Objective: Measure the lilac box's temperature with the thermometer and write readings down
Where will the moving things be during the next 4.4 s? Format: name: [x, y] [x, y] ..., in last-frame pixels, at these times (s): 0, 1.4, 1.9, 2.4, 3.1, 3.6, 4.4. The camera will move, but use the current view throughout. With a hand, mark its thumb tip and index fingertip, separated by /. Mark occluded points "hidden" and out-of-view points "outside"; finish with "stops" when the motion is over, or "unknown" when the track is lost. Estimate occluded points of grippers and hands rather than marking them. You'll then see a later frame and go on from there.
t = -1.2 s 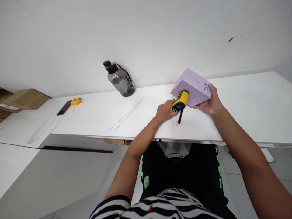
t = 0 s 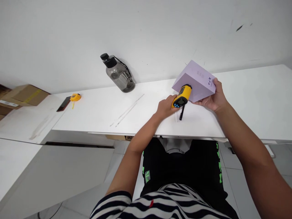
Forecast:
lilac tea box: [195, 81] [208, 75] [210, 80] stops
yellow infrared thermometer: [182, 97] [174, 92] [167, 94] stops
black pen: [182, 112] [182, 112] [182, 112] [182, 112] [166, 111] [171, 114] [178, 100]
left hand: [178, 107]/[178, 97] [173, 101]/[171, 94] [171, 101]/[163, 96] [172, 101]/[165, 97] [172, 101]/[164, 94] [173, 102]/[164, 92] [171, 101]/[165, 95]
right hand: [214, 77]/[200, 82] [224, 76]/[219, 78] [203, 91]/[223, 73] [202, 93]/[227, 75] [176, 112]/[171, 105] [181, 107]/[177, 106] [183, 102]/[186, 103]

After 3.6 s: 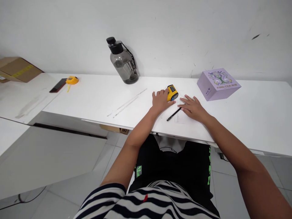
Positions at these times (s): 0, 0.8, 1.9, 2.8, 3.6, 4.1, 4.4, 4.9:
black pen: [175, 113] [188, 100] [195, 107] [195, 107] [195, 107] [195, 107] [195, 106] [201, 107]
right hand: [183, 108]/[178, 107] [186, 104]/[188, 105] [178, 106]/[184, 113] [179, 107]/[184, 113] [181, 107]/[185, 113] [181, 106]/[186, 113] [181, 108]/[187, 114] [189, 100]/[188, 101]

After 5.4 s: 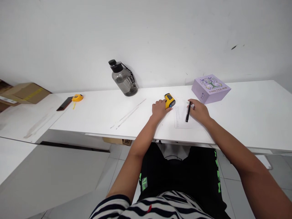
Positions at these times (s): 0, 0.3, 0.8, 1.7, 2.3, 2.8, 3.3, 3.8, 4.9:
lilac tea box: [210, 89] [210, 89] [210, 89] [210, 89] [210, 89] [211, 88] [211, 88] [212, 83] [196, 87]
yellow infrared thermometer: [169, 101] [169, 101] [169, 101] [169, 101] [169, 101] [169, 101] [168, 101] [171, 93] [181, 99]
black pen: [188, 111] [186, 111] [181, 106] [181, 112] stops
left hand: [171, 108]/[166, 101] [171, 108]/[166, 102] [171, 108]/[166, 101] [172, 108]/[166, 101] [172, 108]/[166, 101] [172, 108]/[164, 104] [170, 108]/[161, 97] [175, 103]/[164, 90] [175, 109]/[177, 101]
right hand: [189, 106]/[187, 101] [188, 107]/[188, 101] [188, 106]/[188, 104] [189, 109]/[186, 107] [194, 103]/[193, 101] [201, 99]/[219, 86] [202, 101]/[220, 86] [214, 92]/[224, 85] [211, 88]/[198, 90]

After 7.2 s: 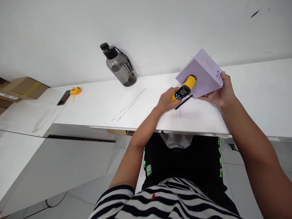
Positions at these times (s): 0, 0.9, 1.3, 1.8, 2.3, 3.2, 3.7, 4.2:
yellow infrared thermometer: [185, 88] [185, 88] [184, 88] [185, 88] [185, 88] [185, 88] [185, 88] [179, 86]
left hand: [179, 99]/[181, 90] [178, 99]/[180, 90] [179, 100]/[180, 90] [179, 100]/[181, 90] [179, 100]/[181, 90] [179, 100]/[180, 91] [178, 100]/[180, 90] [180, 97]/[175, 87]

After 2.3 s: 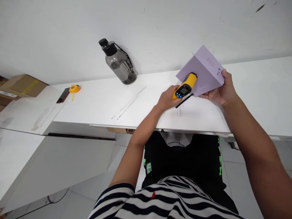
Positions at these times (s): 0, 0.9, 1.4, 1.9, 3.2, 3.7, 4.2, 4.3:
lilac tea box: [201, 71] [201, 71] [202, 71] hidden [214, 71] stops
yellow infrared thermometer: [186, 86] [185, 86] [186, 86] [180, 84] [177, 86] [175, 85] [178, 88] [180, 89]
black pen: [184, 100] [184, 100] [184, 100] [184, 100] [181, 102] [184, 105] [200, 99] [200, 98]
left hand: [179, 98]/[182, 88] [179, 98]/[181, 89] [179, 98]/[181, 88] [180, 95]/[176, 85] [180, 92]/[172, 83] [178, 91]/[171, 84] [180, 95]/[174, 89] [180, 96]/[175, 90]

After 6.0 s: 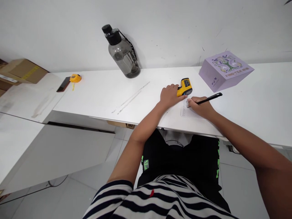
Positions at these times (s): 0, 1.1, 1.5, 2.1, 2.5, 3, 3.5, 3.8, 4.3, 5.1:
black pen: [206, 100] [206, 100] [207, 100] [206, 98] [209, 99] [202, 101] [197, 102] [195, 102] stops
right hand: [188, 100]/[190, 107] [188, 100]/[193, 107] [189, 99]/[192, 107] [187, 99]/[191, 107] [191, 92]/[190, 99] [201, 95]/[197, 90] [201, 97]/[197, 91] [201, 96]/[197, 90] [201, 97]/[197, 91] [224, 78]/[243, 63]

